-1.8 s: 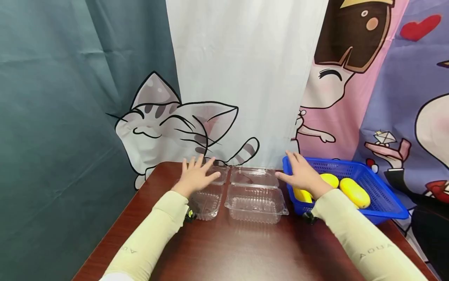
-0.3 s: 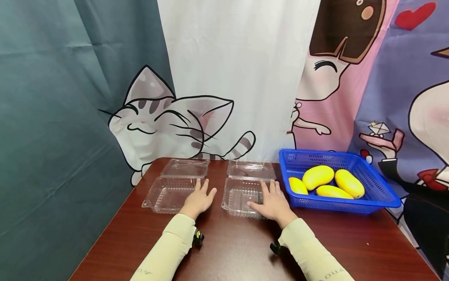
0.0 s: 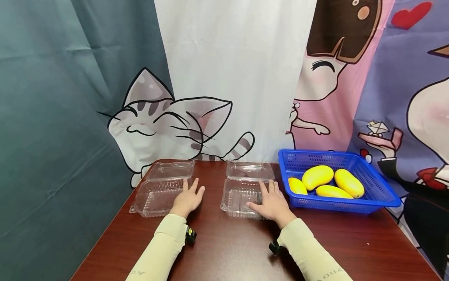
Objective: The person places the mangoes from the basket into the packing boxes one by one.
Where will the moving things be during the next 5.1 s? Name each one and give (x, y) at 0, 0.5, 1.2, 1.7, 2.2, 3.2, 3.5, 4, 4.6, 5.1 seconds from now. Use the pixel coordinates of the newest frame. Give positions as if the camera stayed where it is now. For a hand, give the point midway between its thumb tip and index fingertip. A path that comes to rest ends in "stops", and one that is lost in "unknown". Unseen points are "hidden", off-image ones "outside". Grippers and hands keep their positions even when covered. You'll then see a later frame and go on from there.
small yellow mango: (297, 187) (297, 187) (297, 187) (297, 187) (297, 187) (293, 180) (295, 175) (277, 164) (247, 182) (238, 194)
left hand: (199, 183) (224, 181) (227, 191) stops
right hand: (254, 193) (253, 192) (253, 192) (265, 178) (296, 173) (295, 182) (294, 172) (277, 163) (246, 183) (237, 196)

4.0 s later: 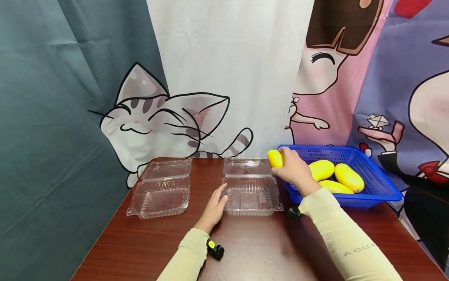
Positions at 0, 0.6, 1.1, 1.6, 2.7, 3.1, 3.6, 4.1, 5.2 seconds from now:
small yellow mango: (277, 161) (246, 180) (238, 193) (238, 194) (243, 197) stops
large yellow mango: (319, 171) (319, 171) (319, 171) (319, 171) (319, 171) (319, 171) (315, 174) (315, 172) (306, 167)
right hand: (277, 160) (246, 181) (236, 194) (236, 193) (265, 170) (294, 167) (315, 172) (318, 171) (307, 170)

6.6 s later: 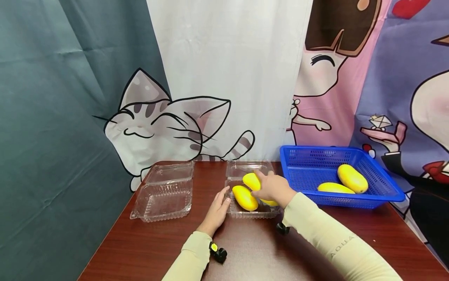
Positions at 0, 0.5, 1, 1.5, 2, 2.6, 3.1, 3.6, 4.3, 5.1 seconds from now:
clear plastic clamshell box: (253, 189) (253, 189) (253, 189) (253, 189) (253, 189) (249, 190) (250, 191) (250, 193) (247, 190) (245, 194)
small yellow mango: (245, 198) (245, 198) (245, 198) (245, 198) (237, 200) (238, 204) (239, 205) (238, 209) (236, 213) (233, 216)
large yellow mango: (258, 187) (257, 191) (255, 196) (252, 194) (258, 196) (256, 199) (258, 201) (258, 204) (257, 208) (254, 212)
left hand: (229, 194) (229, 194) (229, 194) (230, 194) (229, 194) (226, 197) (221, 193) (219, 191) (216, 188) (213, 182)
right hand: (254, 182) (254, 186) (253, 188) (240, 191) (237, 198) (259, 185) (276, 183) (274, 188) (272, 183) (270, 176)

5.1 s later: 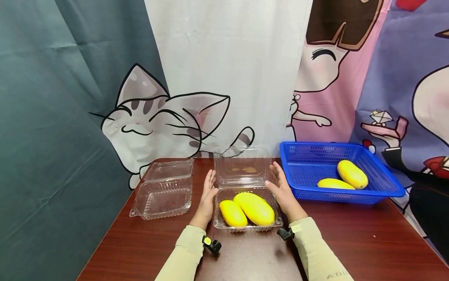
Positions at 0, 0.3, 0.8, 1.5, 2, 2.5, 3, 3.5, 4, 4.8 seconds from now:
clear plastic clamshell box: (245, 191) (245, 192) (246, 199) (243, 193) (241, 183) (241, 182) (242, 182) (241, 181) stops
small yellow mango: (233, 214) (233, 214) (233, 214) (230, 202) (231, 190) stops
large yellow mango: (255, 208) (255, 208) (255, 208) (250, 196) (249, 185) stops
left hand: (213, 180) (210, 174) (215, 176) (214, 178) (215, 181) (216, 184) (215, 185) (214, 187) (216, 189) (217, 185)
right hand: (271, 173) (274, 164) (271, 171) (268, 172) (267, 176) (268, 181) (267, 183) (268, 187) (268, 186) (271, 182)

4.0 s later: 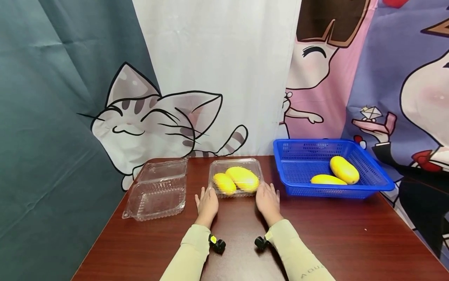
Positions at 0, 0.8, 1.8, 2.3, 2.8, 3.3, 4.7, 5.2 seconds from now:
clear plastic clamshell box: (159, 189) (159, 189) (159, 189) (159, 189) (159, 189) (159, 189) (166, 187) (178, 188)
clear plastic clamshell box: (236, 178) (237, 177) (242, 172) (251, 167) stops
small yellow mango: (224, 183) (224, 183) (231, 178) (240, 171) (243, 169) stops
large yellow mango: (243, 179) (243, 179) (248, 172) (258, 167) stops
left hand: (210, 188) (211, 184) (209, 182) (211, 183) (212, 184) (202, 184) (135, 193) (148, 196)
right hand: (262, 183) (265, 180) (237, 182) (246, 174) (249, 172) (251, 175) (256, 177) (256, 178)

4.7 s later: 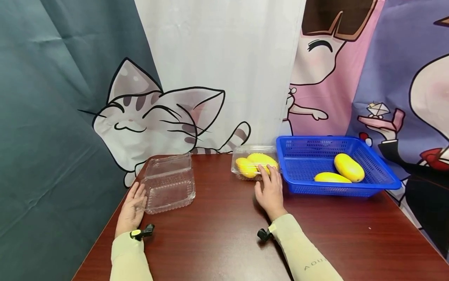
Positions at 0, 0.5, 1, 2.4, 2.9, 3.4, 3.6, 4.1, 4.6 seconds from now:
clear plastic clamshell box: (168, 184) (180, 185) (195, 185) (199, 187) stops
yellow mango: (333, 178) (333, 178) (333, 178) hidden (321, 164) (293, 150) (277, 151) (245, 161) (213, 182)
left hand: (137, 191) (150, 193) (166, 193) (168, 190) (169, 189) (170, 189) stops

